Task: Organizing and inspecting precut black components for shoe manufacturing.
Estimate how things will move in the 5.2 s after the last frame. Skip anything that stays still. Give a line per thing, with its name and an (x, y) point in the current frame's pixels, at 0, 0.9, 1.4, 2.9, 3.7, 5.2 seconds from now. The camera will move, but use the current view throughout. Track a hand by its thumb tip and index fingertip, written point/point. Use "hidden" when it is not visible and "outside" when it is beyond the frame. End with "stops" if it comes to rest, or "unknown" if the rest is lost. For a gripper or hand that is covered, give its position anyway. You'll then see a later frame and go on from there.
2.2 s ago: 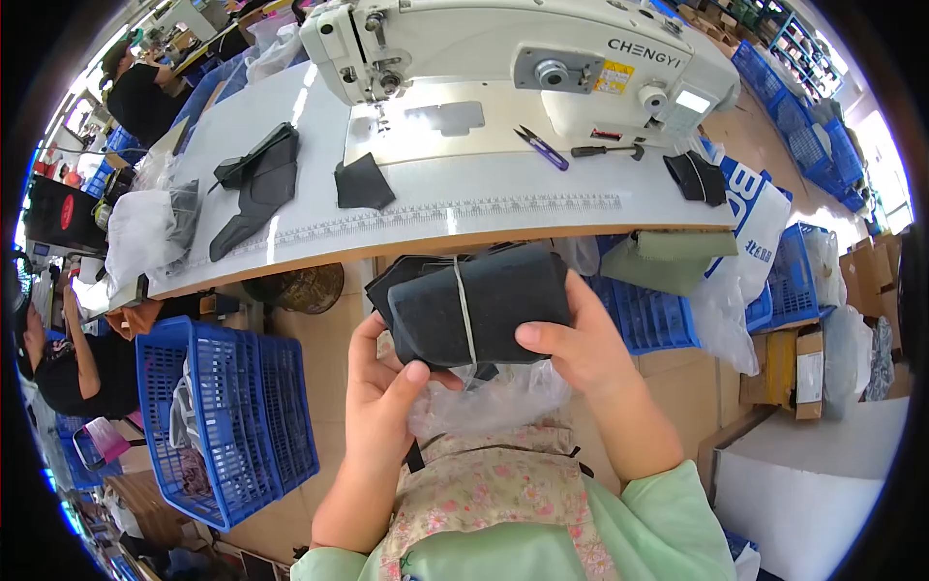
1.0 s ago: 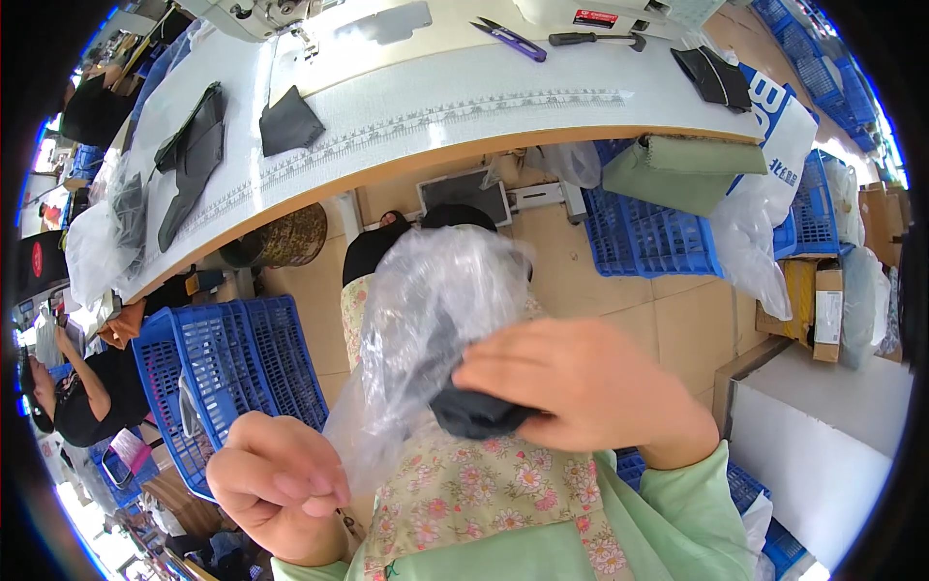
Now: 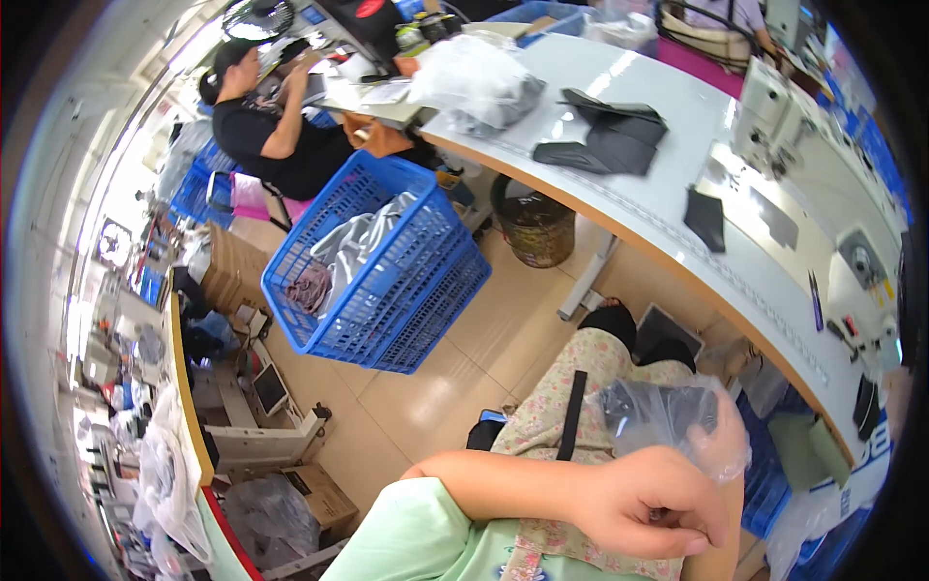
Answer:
small clear plastic bag: (668, 421) (717, 437) (781, 523) (763, 551) (770, 559) (795, 519)
blue and white shopping bag: (868, 468) (868, 468) (868, 468) hidden hidden (793, 539)
twig with small brown fruits: hidden hidden (870, 404) (870, 404) (870, 404) (844, 389)
left hand: (695, 543)/(708, 535) (668, 452)/(734, 386) (784, 533)/(797, 511) outside/(758, 576) outside (813, 431)/(806, 433)
right hand: (696, 429)/(715, 386) (690, 501)/(700, 467) unknown

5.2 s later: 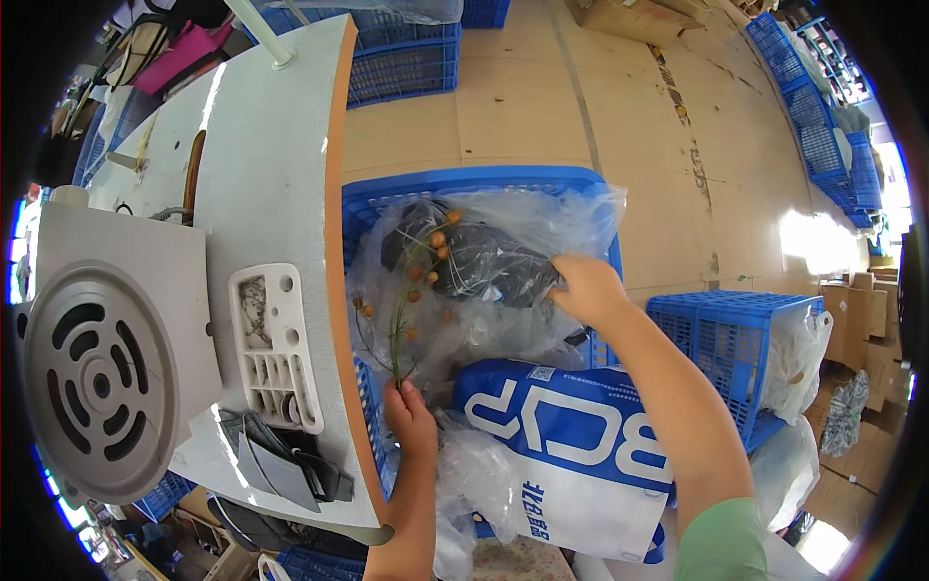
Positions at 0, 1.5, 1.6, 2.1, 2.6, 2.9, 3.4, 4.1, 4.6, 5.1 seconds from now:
twig with small brown fruits: (408, 298) (432, 284) (446, 277) hidden hidden hidden hidden hidden hidden hidden
large clear plastic bag of black pieces: (493, 250) (671, 217) (737, 239) hidden (98, 527) (93, 493) (87, 451) (159, 481) (156, 531) (140, 526)
left hand: (404, 381)/(407, 378) (459, 351)/(444, 337) (476, 362)/(457, 344) outside/(364, 572) (129, 534)/(131, 514) (123, 515)/(120, 490) (113, 471)/(112, 453) (165, 487)/(170, 477) (148, 537)/(142, 526) (125, 534)/(125, 532)
right hand: (553, 295)/(557, 266) (833, 265)/(806, 209) (892, 296)/(871, 225) unknown

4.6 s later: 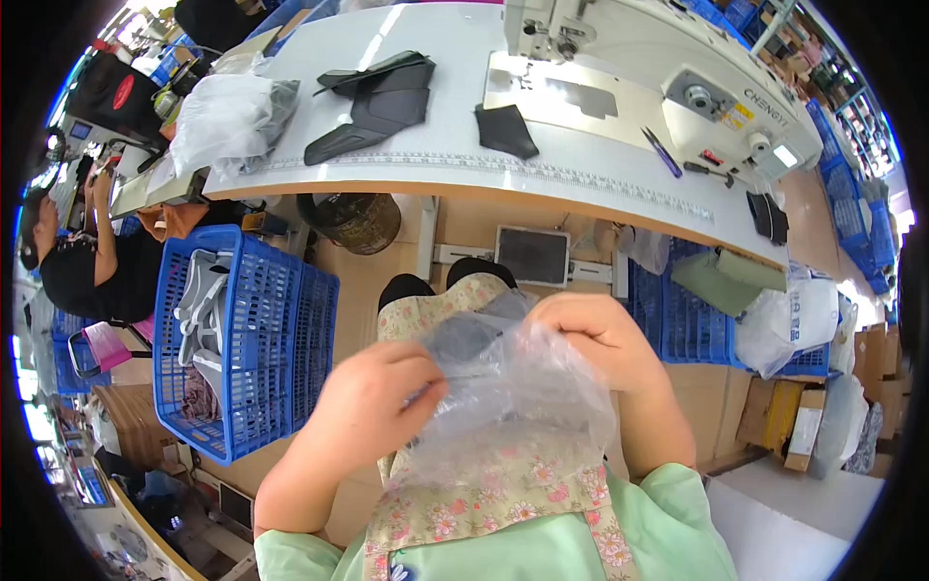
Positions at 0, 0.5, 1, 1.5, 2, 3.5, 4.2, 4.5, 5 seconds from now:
large clear plastic bag of black pieces: (501, 389) (511, 351) (488, 374) (489, 387) (473, 365) (468, 398) stops
banded bundle of felt-backed black pieces: hidden hidden hidden hidden hidden (476, 252) (438, 268) (434, 272) (419, 293)
left hand: (446, 418)/(443, 387) (383, 406)/(374, 404) (320, 430)/(305, 439) (332, 456)/(319, 457) (427, 478)/(407, 478) (424, 347)/(402, 276) (420, 324)/(378, 252) (407, 317)/(386, 255) (395, 314)/(413, 277)
right hand: (554, 345)/(534, 343) (575, 492)/(548, 487) (478, 487)/(497, 435) (456, 445)/(464, 426) (417, 381)/(409, 347) (524, 272)/(505, 213) (539, 239)/(470, 222) (531, 258)/(465, 233) (454, 370)/(448, 268)

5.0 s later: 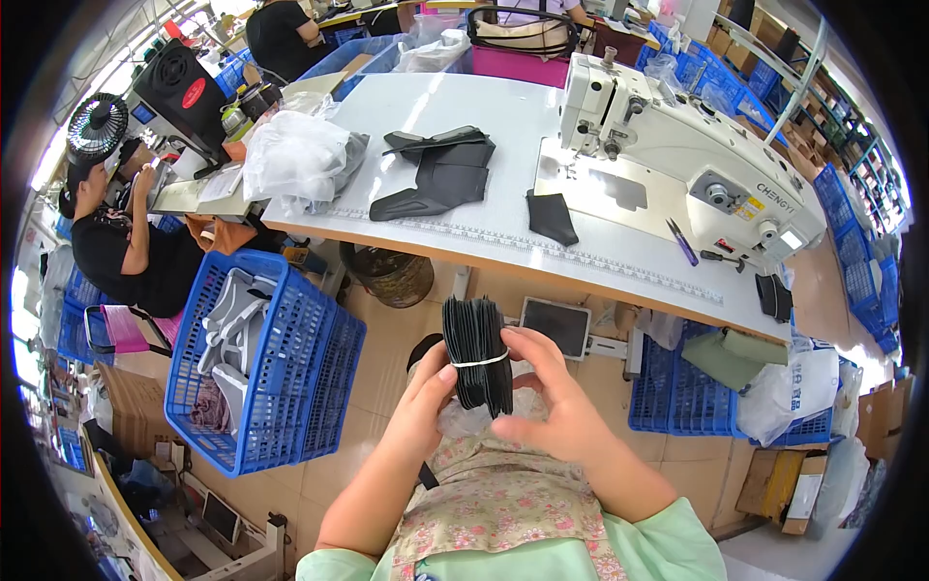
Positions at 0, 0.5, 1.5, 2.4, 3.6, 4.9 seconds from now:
banded bundle of felt-backed black pieces: (476, 354) (474, 363) (470, 361) (491, 416) (521, 461) (496, 469)
left hand: (453, 369)/(466, 339) (444, 376)/(464, 351) (426, 356)/(483, 344) (484, 476)/(499, 386) (505, 504)/(530, 439) (476, 503)/(510, 452)
right hand: (502, 419)/(505, 337) (496, 422)/(506, 356) (484, 436)/(496, 373) (531, 435)/(522, 406) (556, 455)/(558, 446) (599, 348)/(596, 342)

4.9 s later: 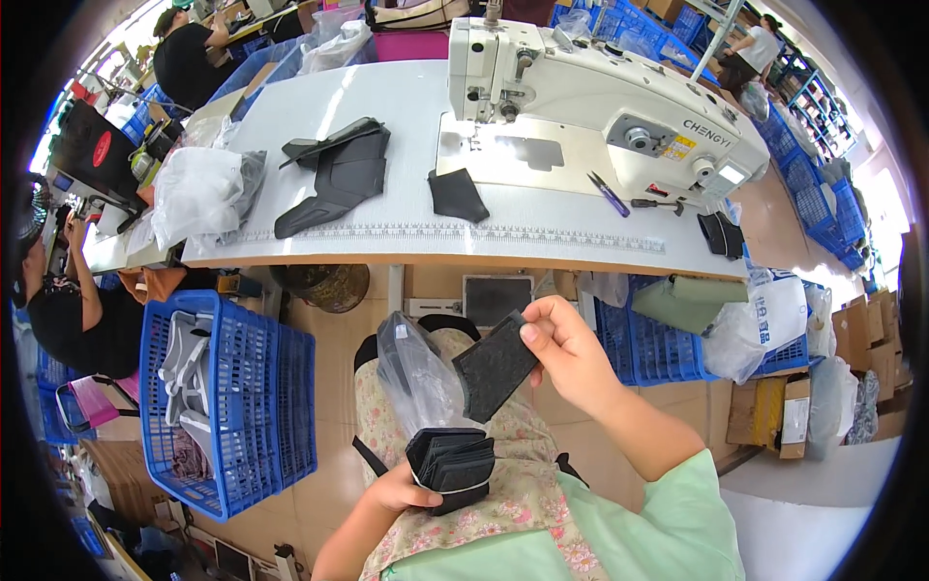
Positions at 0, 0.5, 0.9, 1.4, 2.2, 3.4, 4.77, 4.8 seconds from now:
banded bundle of felt-backed black pieces: (451, 468) (447, 463) (445, 463) (450, 454) (454, 462) (467, 472) (480, 491) (479, 491)
single black precut piece: (495, 366) (495, 288) (497, 276) (488, 321) (484, 395) (504, 420) (562, 492) (561, 493)
left hand: (438, 506)/(464, 447) (436, 499)/(461, 442) (433, 497)/(457, 445) (439, 494)/(462, 434) (447, 508)/(468, 442) (457, 525)/(486, 449) (479, 517)/(497, 459) (480, 517)/(498, 460)
right hand: (524, 329)/(521, 323) (532, 290)/(529, 276) (532, 289)/(525, 271) (538, 316)/(523, 293) (515, 391)/(501, 381) (534, 410)/(515, 400) (567, 488)/(530, 491) (567, 489)/(530, 491)

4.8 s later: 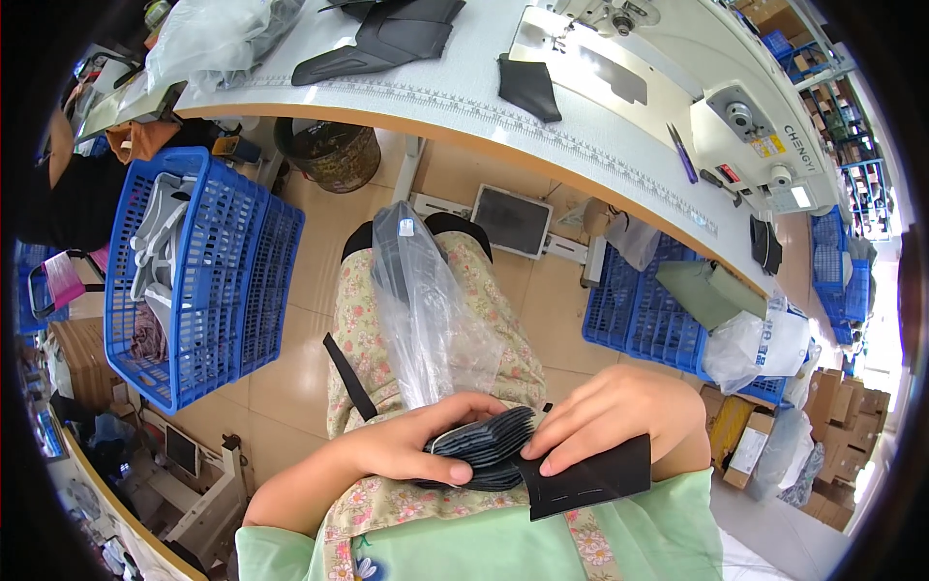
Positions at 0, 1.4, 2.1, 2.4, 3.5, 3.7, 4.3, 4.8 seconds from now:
banded bundle of felt-backed black pieces: (480, 447) (478, 438) (480, 440) (475, 435) (446, 391) (441, 391) (443, 406) (450, 407)
single black precut piece: (586, 476) (509, 448) hidden hidden hidden hidden hidden hidden
left hand: (473, 479)/(500, 407) (465, 447)/(487, 401) (470, 444)/(490, 403) (467, 442)/(486, 401) (431, 399)/(464, 372) (427, 398)/(456, 367) (437, 426)/(454, 384) (433, 428)/(449, 385)
right hand: (591, 471)/(552, 467) (555, 455)/(533, 439) (547, 447)/(536, 437) (527, 438)/(533, 428) (483, 418)/(484, 390) (479, 410)/(478, 368) (482, 430)/(490, 413) (495, 411)/(513, 393)

